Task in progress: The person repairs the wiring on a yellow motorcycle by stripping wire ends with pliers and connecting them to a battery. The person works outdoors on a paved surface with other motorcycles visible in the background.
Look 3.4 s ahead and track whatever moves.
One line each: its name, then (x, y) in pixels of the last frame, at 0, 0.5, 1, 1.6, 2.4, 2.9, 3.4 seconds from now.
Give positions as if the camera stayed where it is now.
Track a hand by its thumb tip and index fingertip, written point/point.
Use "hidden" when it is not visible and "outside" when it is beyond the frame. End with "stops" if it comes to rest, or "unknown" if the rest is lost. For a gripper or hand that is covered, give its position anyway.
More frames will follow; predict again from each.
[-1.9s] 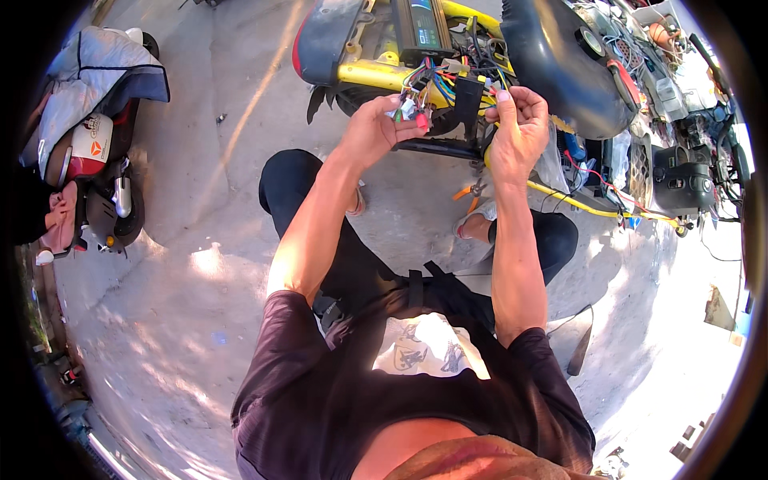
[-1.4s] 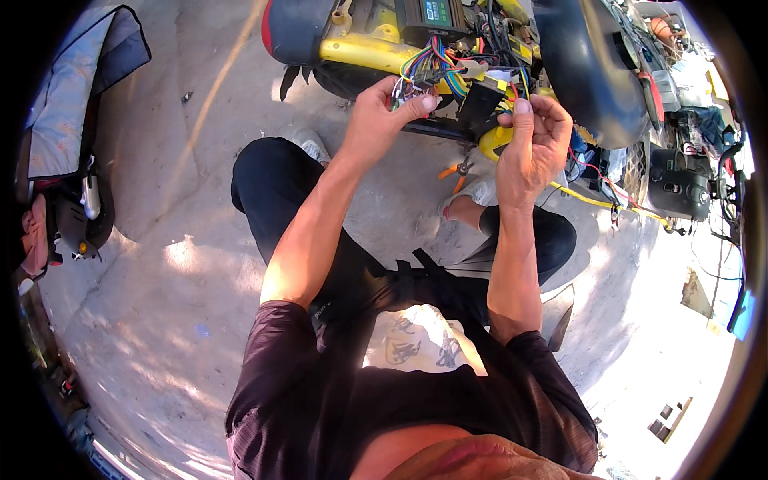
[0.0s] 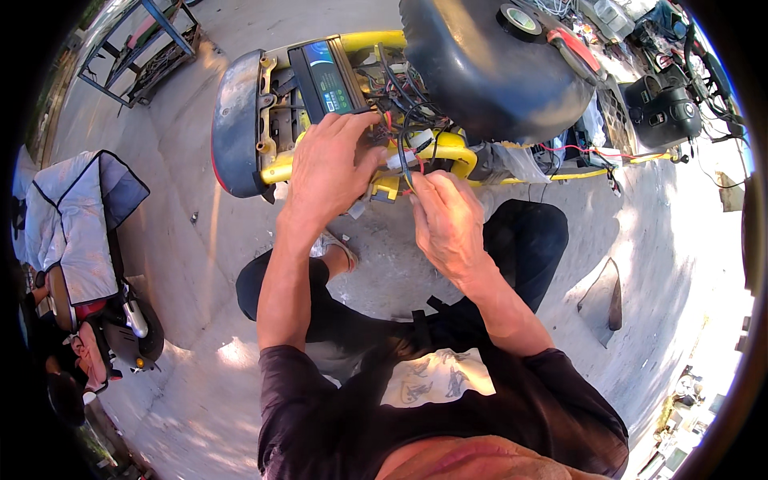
multicolored wire bundle with connectors: (370, 150) (353, 155) (345, 175) stops
thin black wire: hidden hidden hidden (366, 111) (381, 137) (372, 125) (380, 113)
left hand: (377, 152)/(373, 116) (354, 135)/(343, 105) (346, 129)/(338, 111) (350, 136)/(355, 102) (360, 142)/(362, 132) (354, 130)/(350, 123) (316, 123)/(313, 114)
right hand: (420, 200)/(417, 179) (406, 202)/(408, 176) (406, 209)/(409, 184) (412, 198)/(411, 184) (396, 175)/(398, 137) (391, 122)/(395, 116) (410, 108)/(412, 108)

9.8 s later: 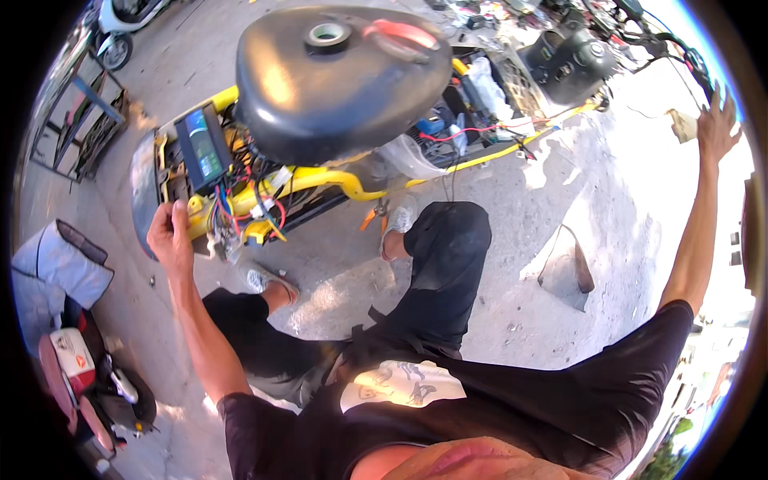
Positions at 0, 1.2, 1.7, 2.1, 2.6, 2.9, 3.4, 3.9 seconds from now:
left hand: (180, 198)/(185, 216) (250, 242)/(238, 253) (356, 262)/(357, 253) (369, 269)/(372, 254) (355, 261)/(356, 250) (337, 253)/(332, 240) (272, 380)/(257, 393) (261, 393)/(251, 405)

